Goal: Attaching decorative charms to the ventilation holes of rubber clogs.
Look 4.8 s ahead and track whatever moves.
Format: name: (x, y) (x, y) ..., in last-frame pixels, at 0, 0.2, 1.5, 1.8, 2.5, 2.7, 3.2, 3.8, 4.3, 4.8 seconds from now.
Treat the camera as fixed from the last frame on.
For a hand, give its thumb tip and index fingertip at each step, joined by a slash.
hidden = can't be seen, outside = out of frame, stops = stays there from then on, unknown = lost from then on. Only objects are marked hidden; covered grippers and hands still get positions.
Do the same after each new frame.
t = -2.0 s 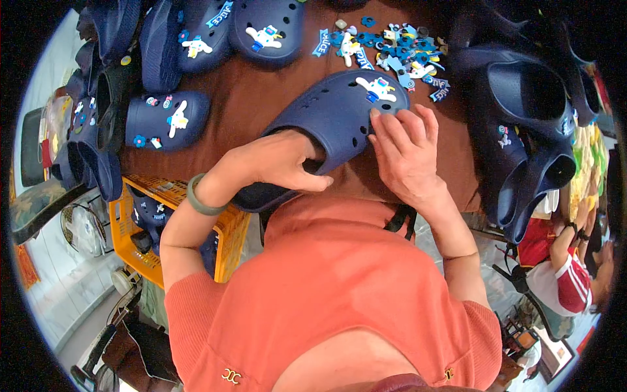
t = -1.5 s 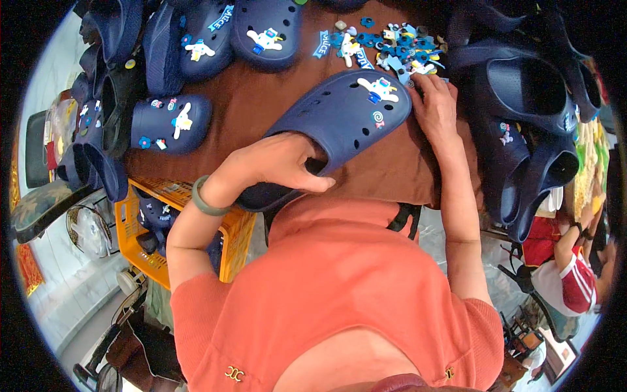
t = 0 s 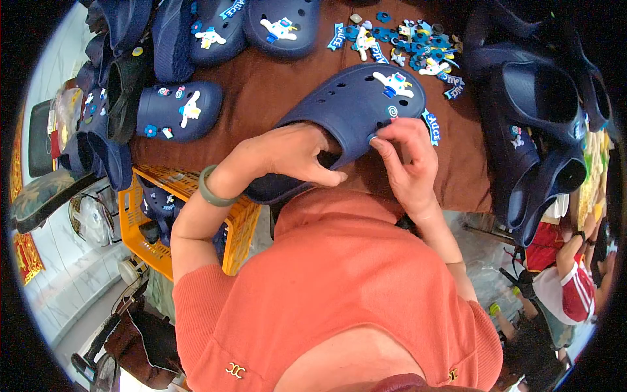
navy blue rubber clog: (345, 120) (344, 119) (328, 111) (329, 111) (361, 122) (364, 123) (365, 123) (362, 124) (361, 122) (354, 124)
round pink and blue charm: (373, 139) (372, 140) (378, 156) stops
small pale blue and white charm: hidden hidden hidden hidden (408, 67) (399, 78) (394, 84) (385, 97) (382, 99) (379, 96)
left hand: (335, 182)/(341, 140) (334, 185)/(343, 142) (308, 169)/(330, 128) (311, 181)/(339, 129) (334, 171)/(345, 140) (331, 179)/(368, 142) (340, 180)/(353, 148) (339, 180)/(345, 147) (331, 164)/(346, 137) (336, 99)/(361, 86)
right hand: (373, 143)/(381, 132) (373, 151)/(375, 136) (411, 63)/(412, 53) (400, 62)/(398, 47) (413, 61)/(408, 58) (401, 73)/(393, 74) (396, 86)/(392, 81) (400, 105)/(391, 93) (399, 109)/(389, 98) (401, 112)/(390, 95)

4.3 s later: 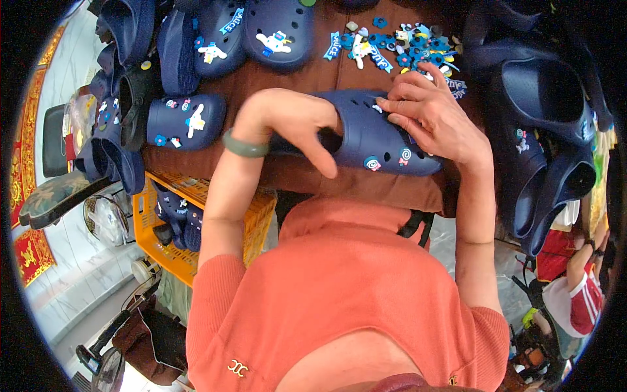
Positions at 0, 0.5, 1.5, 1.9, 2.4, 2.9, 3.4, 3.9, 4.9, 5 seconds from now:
left hand: (325, 175)/(343, 146) (332, 109)/(356, 95) (325, 111)/(348, 102) stops
right hand: (395, 118)/(385, 107) (397, 120)/(385, 104) (391, 114)/(386, 98) (389, 116)/(381, 99) (387, 113)/(386, 100) (387, 107)/(386, 99) (384, 110)/(384, 101) (390, 114)/(386, 105) (412, 71)/(405, 58) (413, 71)/(407, 58)

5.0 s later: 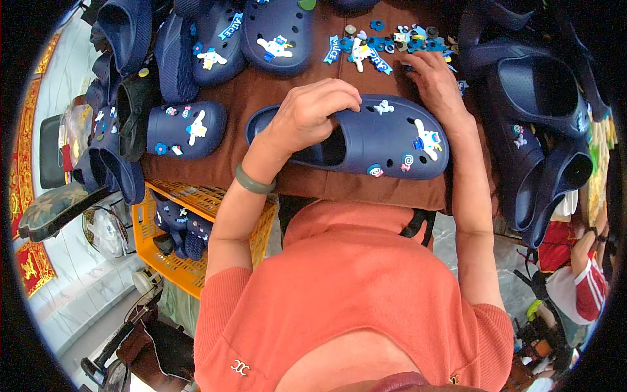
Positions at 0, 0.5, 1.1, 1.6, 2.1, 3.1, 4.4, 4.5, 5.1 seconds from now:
blue flower charm: hidden (412, 63) (366, 100) (358, 100) (360, 104) (364, 106) (351, 102) (350, 103) (363, 104)
right hand: (412, 73)/(405, 60) (420, 65)/(421, 54) (370, 100)/(368, 91) (368, 102)/(369, 98) (363, 125)/(369, 115) (374, 113)/(367, 97) (356, 108)/(347, 94) (356, 109)/(348, 97) (360, 114)/(360, 99)

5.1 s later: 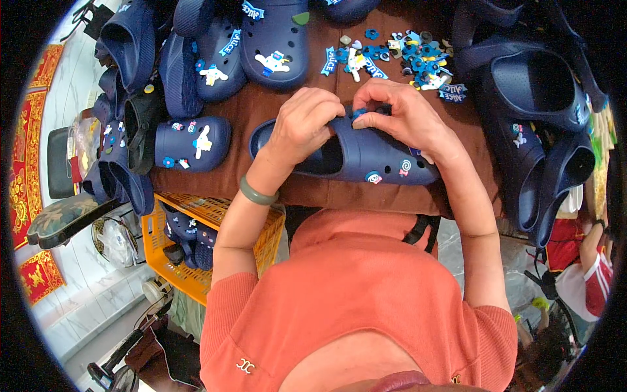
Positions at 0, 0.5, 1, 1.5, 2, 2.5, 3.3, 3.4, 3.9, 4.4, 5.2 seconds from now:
navy blue rubber clog: (351, 150) (351, 150) (351, 150) (351, 152) (351, 149) (351, 146) (351, 149) (353, 149) (357, 168) (360, 175) (363, 163)
blue flower charm: (359, 115) (351, 117) (357, 121) (357, 121) (354, 117) (353, 111) (362, 114) (363, 113) hidden hidden (369, 129)
left hand: (328, 117)/(339, 110) (335, 115)/(346, 104) (339, 116)/(350, 108) (333, 121)/(352, 114) (329, 119)/(331, 104) (329, 114)/(339, 104) (328, 113)/(345, 105) (331, 116)/(349, 108) (338, 131)/(354, 123) (343, 134)/(367, 128) (329, 132)/(341, 121)
right hand: (356, 124)/(357, 109) (354, 123)/(358, 107) (357, 103)/(363, 103) (359, 101)/(366, 103) (357, 126)/(354, 110) (355, 119)/(353, 106) (361, 127)/(364, 115) (364, 128)/(364, 118) (363, 132)/(363, 124) (373, 135)/(373, 126) (426, 144)/(419, 132)

